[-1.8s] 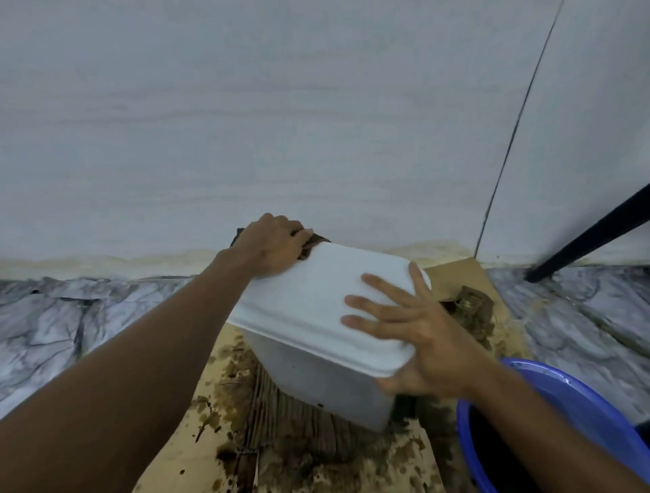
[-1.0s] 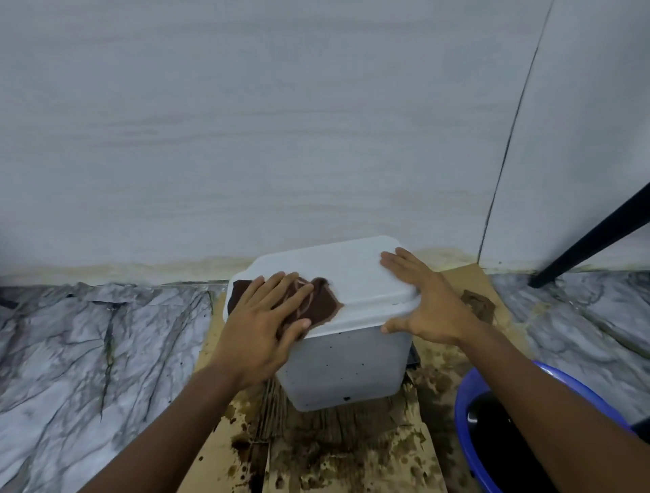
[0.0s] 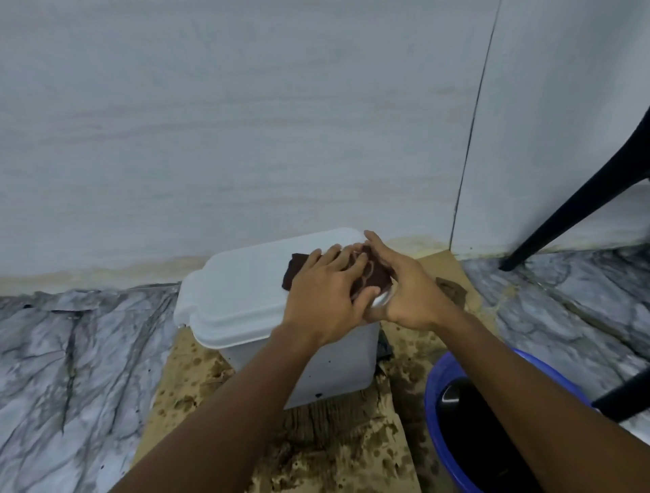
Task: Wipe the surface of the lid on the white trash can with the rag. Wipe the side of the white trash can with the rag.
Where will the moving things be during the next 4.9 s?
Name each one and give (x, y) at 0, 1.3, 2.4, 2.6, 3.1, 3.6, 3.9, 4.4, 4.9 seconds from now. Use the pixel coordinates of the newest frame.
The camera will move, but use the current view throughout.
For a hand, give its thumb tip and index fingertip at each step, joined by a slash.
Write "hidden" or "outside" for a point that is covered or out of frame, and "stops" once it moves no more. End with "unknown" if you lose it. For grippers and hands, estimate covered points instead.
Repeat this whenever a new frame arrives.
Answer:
white lidded trash can: (289, 317) (297, 322) (298, 317) (298, 318) (292, 319) (287, 321) (282, 314) (292, 286) (291, 283)
brown rag: (340, 272) (301, 279) (242, 303) (242, 306) (267, 273) (253, 287) (241, 265) (249, 248) (288, 250)
left hand: (373, 285)/(362, 255) (324, 281)/(320, 250) (275, 331)/(265, 281) (270, 340)/(264, 285) (295, 274)/(292, 245) (278, 293)/(279, 263) (259, 261)/(262, 250) (266, 263)/(260, 236) (315, 262)/(304, 237)
right hand: (363, 315)/(363, 237) (354, 329)/(352, 249) (328, 252)/(333, 229) (325, 251)/(337, 226) (325, 260)/(326, 237) (324, 271)/(328, 244) (308, 284)/(314, 247) (308, 217)/(316, 209) (312, 207)/(316, 203)

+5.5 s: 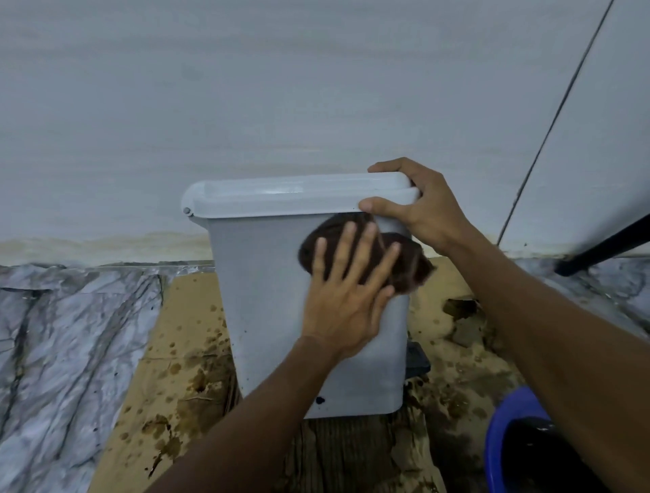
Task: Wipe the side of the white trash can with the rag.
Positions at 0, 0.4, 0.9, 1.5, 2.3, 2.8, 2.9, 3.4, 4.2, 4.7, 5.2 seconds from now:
brown rag: (366, 252) (301, 263) (316, 294) (333, 300) (371, 315) (356, 305) (377, 310) (292, 253) (266, 312) (257, 266) (300, 347)
left hand: (386, 280)/(384, 238) (328, 286)/(317, 244) (336, 320)/(331, 276) (350, 325)/(349, 282) (384, 348)/(401, 310) (359, 340)/(386, 303) (386, 355)/(413, 317) (318, 282)/(321, 241) (294, 334)/(282, 296) (287, 289)/(273, 250) (326, 366)/(318, 326)
right hand: (362, 202)/(372, 175) (362, 200)/(375, 174) (368, 192)/(375, 175) (380, 182)/(377, 174) (376, 181)/(377, 174) (377, 181)/(376, 174) (379, 181)/(378, 174) (367, 198)/(379, 178) stops

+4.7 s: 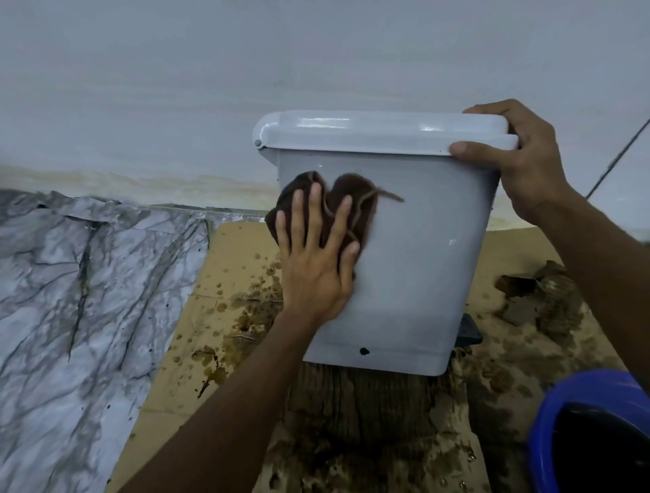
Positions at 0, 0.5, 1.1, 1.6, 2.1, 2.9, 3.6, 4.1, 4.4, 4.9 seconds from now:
white lidded trash can: (384, 239) (384, 237) (382, 239) (380, 239) (380, 241) (380, 240) (381, 244) (381, 247) (381, 249) (396, 270)
brown rag: (323, 210) (355, 299) (334, 304) (333, 320) (330, 194) (368, 193) (393, 323) (360, 310) (351, 288) (277, 157)
left hand: (351, 238)/(341, 195) (380, 320)/(377, 280) (367, 317)/(343, 281) (368, 335)/(344, 299) (366, 215)/(352, 173) (410, 204)/(388, 162) (386, 346)/(418, 323) (367, 340)/(385, 305) (350, 317)/(376, 288) (265, 147)/(245, 110)
right hand: (455, 144)/(468, 119) (455, 143)/(472, 116) (456, 147)/(472, 119) (457, 145)/(471, 121) (456, 144)/(469, 120) (469, 135)/(471, 121) (471, 139)/(474, 123) (471, 144)/(477, 125) (473, 144)/(478, 124) (485, 184)/(488, 149)

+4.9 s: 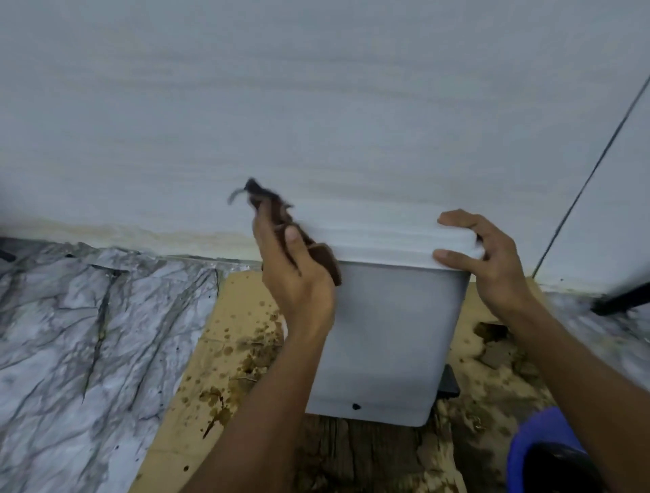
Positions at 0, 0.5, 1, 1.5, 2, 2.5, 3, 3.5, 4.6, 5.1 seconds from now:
white lidded trash can: (378, 315) (365, 338) (363, 331) (385, 353) (402, 374) (380, 374) (386, 359) (383, 294) (382, 286) (379, 287)
brown rag: (291, 234) (328, 244) (298, 249) (335, 279) (368, 291) (346, 315) (360, 281) (361, 255) (387, 273) (394, 253)
left hand: (284, 228)/(271, 202) (362, 249)/(364, 228) (325, 223)/(308, 246) (370, 272)/(357, 258) (396, 284)/(380, 245) (366, 313)/(349, 265) (360, 264)/(368, 246) (369, 269)/(354, 226) (425, 280)/(413, 235) (427, 250)/(407, 208)
right hand: (437, 252)/(440, 227) (438, 293)/(454, 290) (403, 339)/(407, 268) (445, 283)/(449, 254) (425, 332)/(514, 295) (390, 329)/(399, 280) (382, 373)/(383, 267) (397, 178)/(390, 164) (397, 172)/(391, 160) (389, 175)/(388, 163)

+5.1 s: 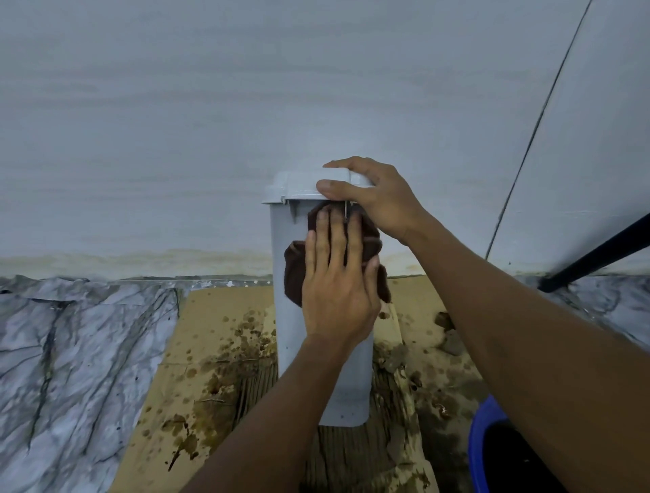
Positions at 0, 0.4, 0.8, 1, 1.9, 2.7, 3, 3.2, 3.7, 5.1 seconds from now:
white lidded trash can: (324, 295) (323, 297) (326, 297) (324, 294) (328, 288) (325, 289) (325, 288) (325, 288) (325, 289) (322, 325)
brown rag: (337, 259) (342, 274) (337, 335) (325, 288) (343, 376) (326, 384) (317, 312) (325, 380) (313, 321) (275, 273)
left hand: (368, 253)/(345, 214) (384, 281)/(376, 235) (368, 357)/(379, 313) (356, 302)/(356, 256) (369, 401)/(384, 363) (337, 405)/(355, 366) (340, 318)/(325, 275) (350, 397)/(349, 353) (325, 324)/(293, 289) (248, 265)/(261, 254)
right hand: (319, 183)/(322, 171) (321, 182)/(322, 171) (329, 195)/(337, 170) (325, 190)/(335, 167) (329, 187)/(340, 168) (325, 186)/(338, 169) (327, 185)/(338, 169) (328, 186)/(340, 169) (326, 185)/(339, 170) (330, 233)/(346, 202)

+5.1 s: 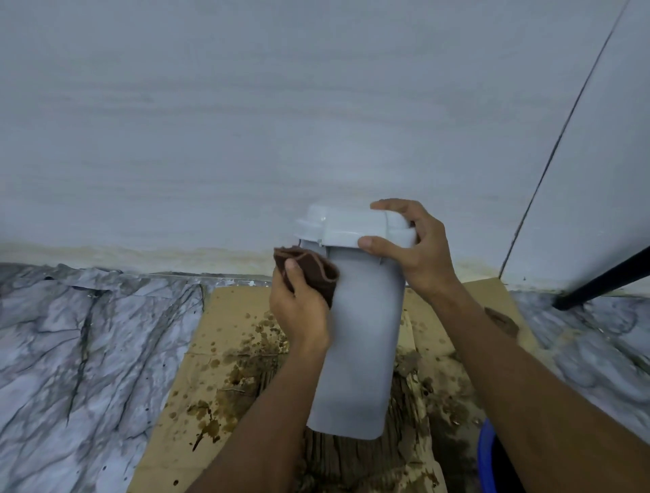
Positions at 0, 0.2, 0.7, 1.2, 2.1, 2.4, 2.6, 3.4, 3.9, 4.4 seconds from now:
white lidded trash can: (351, 317) (353, 328) (352, 353) (354, 354) (360, 355) (361, 348) (366, 343) (391, 315) (351, 329) (349, 326)
brown rag: (308, 270) (295, 288) (287, 299) (298, 276) (297, 264) (284, 249) (280, 254) (356, 266) (324, 280) (311, 308)
left hand: (285, 262)/(295, 253) (276, 254)/(297, 257) (284, 269)/(299, 268) (324, 272)/(317, 293) (320, 266)/(290, 238) (318, 251)/(291, 227) (312, 251)/(290, 239) (360, 265)/(352, 227) (355, 279)/(347, 248) (339, 311)/(330, 270)
right hand: (363, 236)/(377, 210) (367, 284)/(378, 249) (364, 318)/(404, 270) (360, 323)/(410, 264) (330, 389)/(386, 310) (320, 417)/(378, 329) (366, 411)/(402, 312) (462, 312)/(441, 240) (420, 300)/(407, 240) (396, 265)/(405, 229)

